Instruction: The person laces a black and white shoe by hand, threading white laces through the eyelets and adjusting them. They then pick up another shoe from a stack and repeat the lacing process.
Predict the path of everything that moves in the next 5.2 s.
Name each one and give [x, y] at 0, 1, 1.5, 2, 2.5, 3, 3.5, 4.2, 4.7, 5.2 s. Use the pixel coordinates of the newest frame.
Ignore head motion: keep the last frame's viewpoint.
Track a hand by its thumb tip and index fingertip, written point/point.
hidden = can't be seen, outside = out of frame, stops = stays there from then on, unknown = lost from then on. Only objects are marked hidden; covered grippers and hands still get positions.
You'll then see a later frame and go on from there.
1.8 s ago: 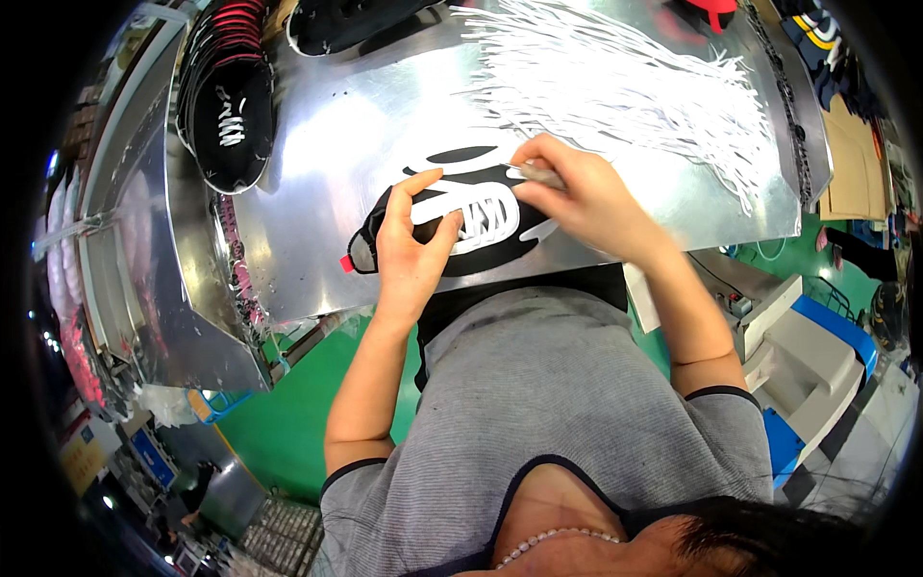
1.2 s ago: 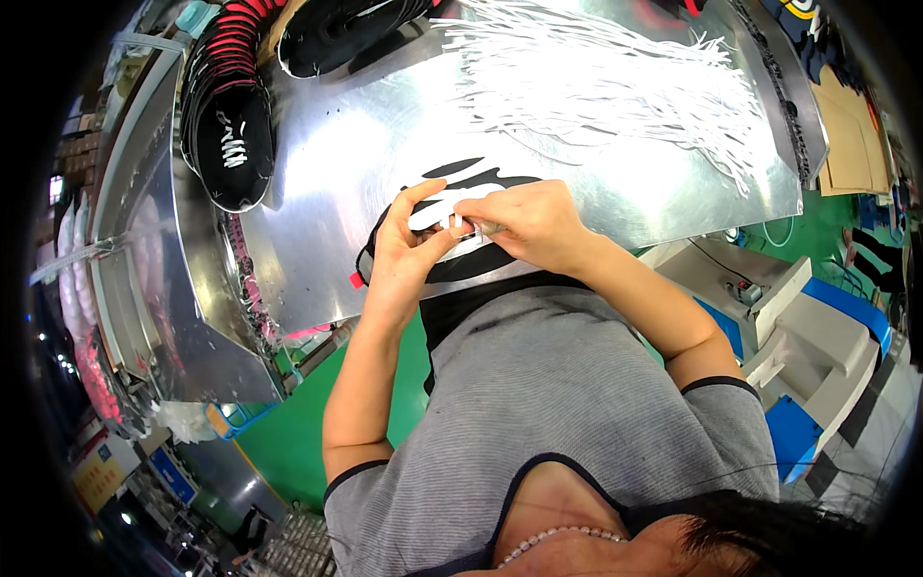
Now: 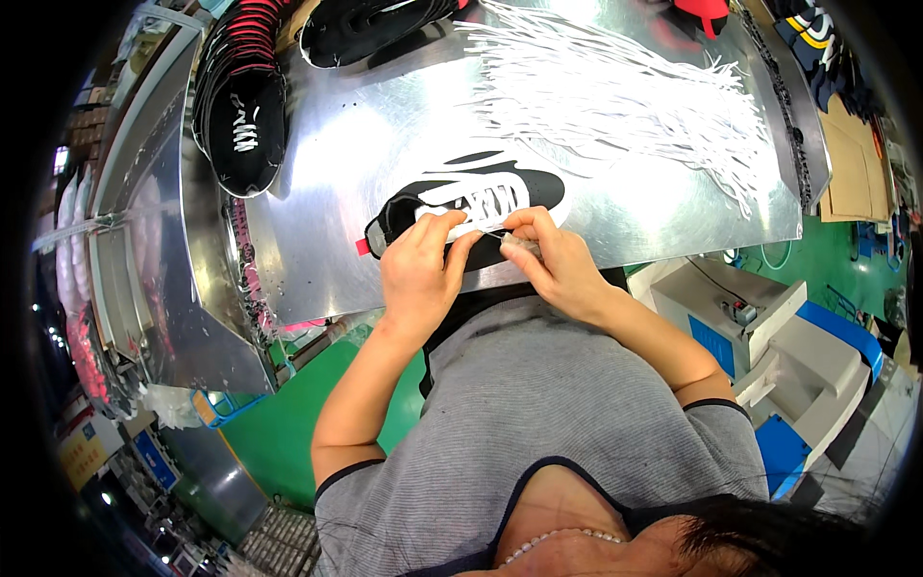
black and white shoe upper: [469, 209] [479, 238] [477, 250] [474, 249] [260, 191] [255, 153] [255, 153] [255, 153] [257, 160] [249, 115]
stack of laced black and red shoe uppers: [239, 50] [239, 50] [239, 50] [239, 50] [239, 50] [239, 50] [239, 50] [239, 50] [241, 52] [275, 5]
short stack of black and red shoe uppers: [372, 26] [372, 26] [372, 26] [372, 26] [372, 26] [372, 26] [358, 2] outside outside outside
small lacing hook tool: [516, 242] [525, 196] [516, 196] [529, 188] hidden hidden hidden hidden hidden hidden
white shoelace: [487, 205] [508, 247] [501, 251] [495, 247] [360, 188] [249, 148] [249, 148] [249, 148] [253, 165] [250, 106]
left hand: [475, 236]/[461, 220] [484, 277]/[483, 261] [476, 284]/[475, 277] [425, 318]/[426, 309] [303, 182]/[283, 160] [328, 88]/[305, 82] outside [563, 16]/outside [228, 96]/[242, 96] [262, 9]/[260, 12]
right hand: [505, 251]/[510, 226] [517, 204]/[520, 185] [506, 200]/[509, 180] [508, 196]/[512, 178] [528, 87]/[522, 80] outside outside outside outside outside

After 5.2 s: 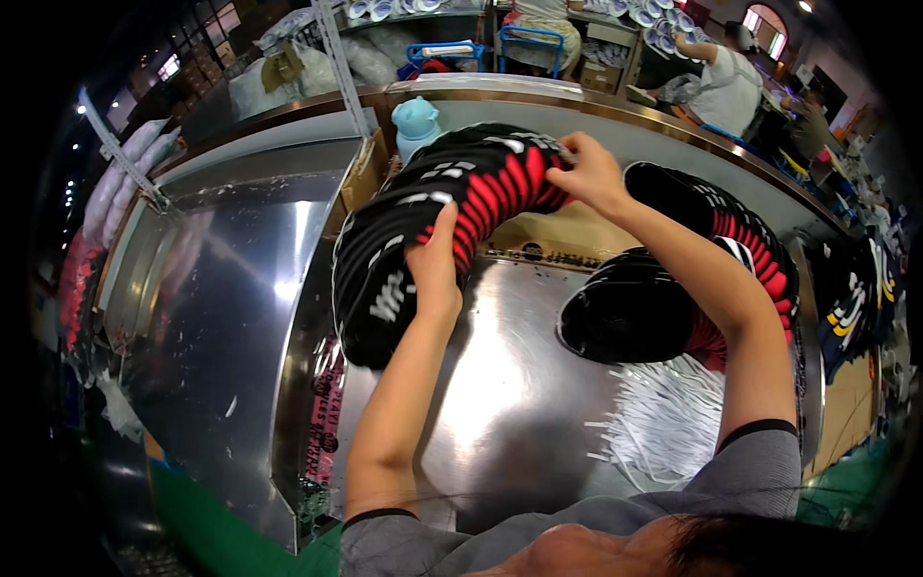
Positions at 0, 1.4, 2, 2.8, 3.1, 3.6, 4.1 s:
black and white shoe upper: [381, 307] [437, 232] stops
black and white shoe upper: hidden hidden [562, 410] [550, 508] [519, 512] [557, 504] [555, 515]
stack of laced black and red shoe uppers: [454, 195] [534, 184] stops
short stack of black and red shoe uppers: [623, 307] [563, 393] hidden hidden hidden hidden hidden
long stack of black and red shoe uppers: [685, 300] [638, 369] [634, 382] stops
black shoe upper with white stripes: [733, 257] [670, 319] [681, 275] [681, 275] [681, 275] hidden hidden
small lacing hook tool: hidden hidden hidden hidden [593, 495] [612, 512] [607, 525]
white shoelace: [387, 299] [439, 222] stops
white shoelace: hidden hidden hidden outside [576, 527] [588, 536] [592, 533]
left hand: [453, 205]/[440, 195] [615, 364]/[614, 348] [554, 389]/[560, 391] [503, 518]/[491, 497] [533, 491]/[515, 500] [576, 507]/[585, 497] [578, 515]/[580, 505]
right hand: [550, 173]/[563, 148] [674, 324]/[670, 294] [614, 427]/[621, 420] [736, 552]/[737, 541] [573, 499]/[567, 494] [595, 514]/[587, 516] [601, 530]/[599, 519]

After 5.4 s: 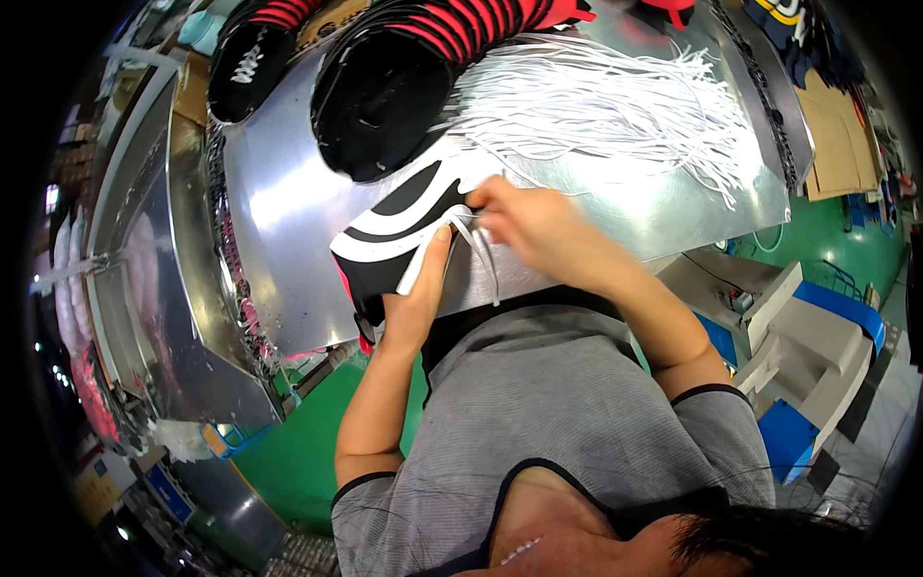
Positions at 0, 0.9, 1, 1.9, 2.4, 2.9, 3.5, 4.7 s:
black and white shoe upper: [411, 234] [385, 199] [372, 188] [452, 242] [457, 230] [462, 243] [438, 252] [467, 227]
small lacing hook tool: [495, 213] hidden hidden [505, 190] [527, 241] [537, 227] [549, 211] [575, 189]
white shoelace: [476, 242] [455, 232] [454, 233] [486, 217] [494, 207] [494, 218] [484, 279] [358, 235]
left hand: [442, 231]/[445, 216] [402, 234]/[388, 218] [384, 228]/[370, 212] [485, 234]/[472, 231] [478, 224]/[470, 225] [478, 259]/[488, 243] [451, 256]/[454, 251] [232, 282]/[231, 281]
right hand: [486, 223]/[483, 202] [501, 306]/[513, 299] [516, 319]/[525, 310] [488, 196]/[493, 179] [516, 247]/[521, 235] [511, 263]/[513, 234] [508, 242]/[519, 191] [538, 206]/[551, 170]

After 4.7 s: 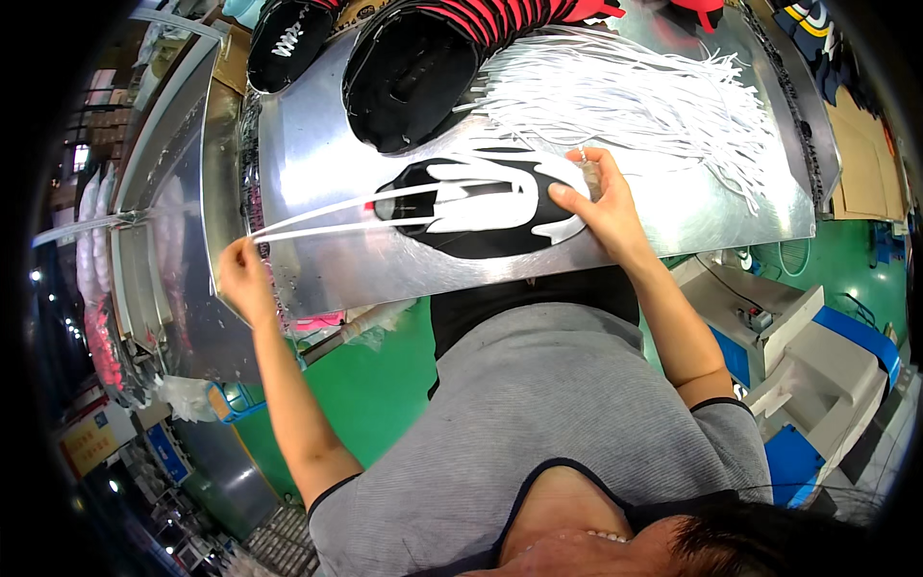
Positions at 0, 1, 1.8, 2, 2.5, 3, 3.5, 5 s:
black and white shoe upper: [479, 202] [460, 201] [460, 201] [457, 209] [455, 211] [461, 211] [469, 203] [470, 204]
small lacing hook tool: [591, 176] [518, 184] [526, 196] [531, 189] [509, 207] [529, 213] [521, 168] [515, 233]
white shoelace: [378, 211] [479, 227] [495, 225] [495, 215] [498, 244] [504, 243] [514, 229] [484, 215]
left hand: [251, 244]/[250, 243] [440, 202]/[438, 203] [492, 196]/[493, 184] [451, 214]/[447, 208] [478, 206]/[476, 205] [479, 214]/[480, 213] [481, 208]/[482, 206] [478, 231]/[458, 218]
right hand: [553, 189]/[569, 157] [508, 192]/[519, 187] [504, 204]/[501, 205] [502, 193]/[500, 179] [489, 217]/[502, 177] [510, 214]/[518, 209] [509, 174]/[511, 162] [504, 237]/[509, 215]

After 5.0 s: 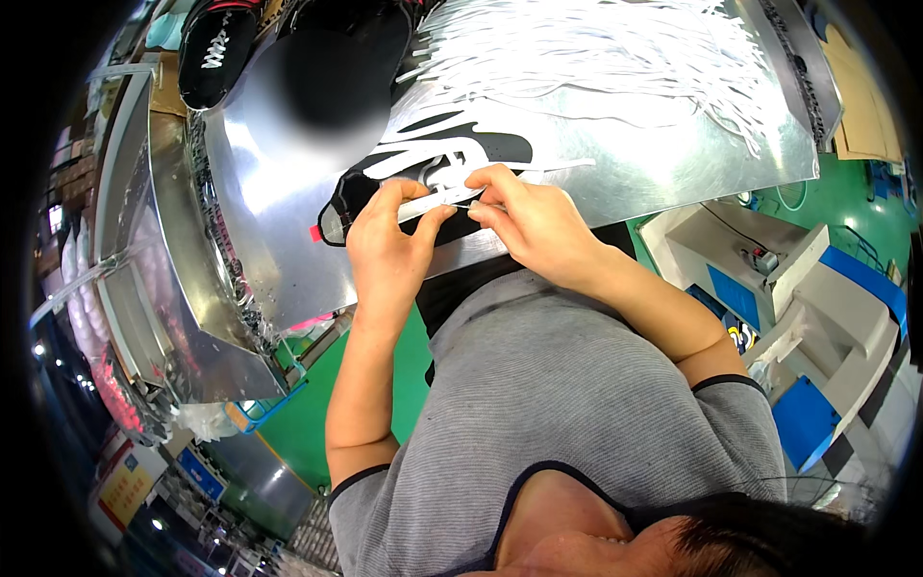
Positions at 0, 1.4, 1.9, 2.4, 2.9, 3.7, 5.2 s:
black and white shoe upper: [433, 180] [434, 201] [429, 213] [431, 215] [437, 200] [448, 171] [444, 175]
small lacing hook tool: [487, 206] [469, 195] [457, 170] [469, 197] [522, 173] [549, 175] [518, 204]
white shoelace: [450, 190] [453, 218] [455, 220] [461, 221] [460, 194] [479, 166] [469, 170]
left hand: [447, 209]/[421, 198] [452, 236]/[447, 236] [439, 207]/[401, 184] [438, 211]/[406, 187] [419, 193]/[392, 166] [478, 203]/[464, 195] [472, 200]/[454, 190]
right hand: [475, 213]/[477, 186] [452, 193]/[438, 173] [434, 188]/[430, 180] [468, 204]/[474, 192] [503, 197]/[514, 171] [513, 193]/[520, 187] [506, 205]/[516, 200]

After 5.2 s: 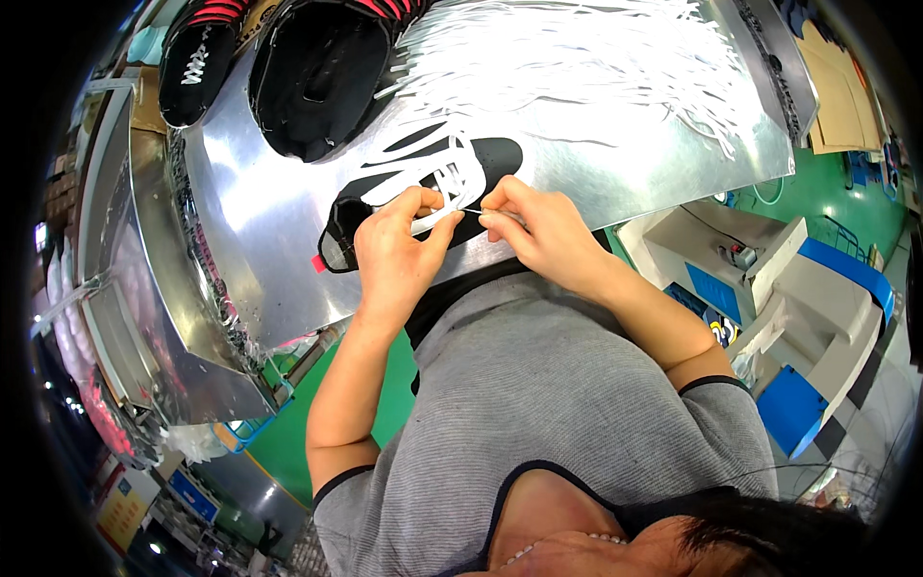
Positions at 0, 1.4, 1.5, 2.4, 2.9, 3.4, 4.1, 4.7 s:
black and white shoe upper: [425, 190] [422, 218] [418, 224] [409, 228] [414, 222] [417, 220] [425, 224] [420, 204]
small lacing hook tool: [499, 216] [475, 168] [462, 175] [449, 175] [465, 197] [482, 165] [453, 194] [479, 321]
white shoelace: [450, 185] [451, 212] [445, 219] [443, 221] [450, 223] [440, 217] [440, 230] [429, 237]
left hand: [453, 214]/[435, 205] [434, 227]/[394, 180] [416, 213]/[384, 178] [431, 206]/[400, 182] [425, 212]/[399, 181] [413, 215]/[396, 175] [426, 223]/[406, 171] [407, 187]/[398, 158]
right hand: [487, 219]/[496, 212] [445, 186]/[440, 172] [435, 193]/[431, 183] [427, 187]/[427, 172] [463, 206]/[467, 193] [464, 181]/[462, 168] [432, 210]/[443, 204] [452, 297]/[452, 294]

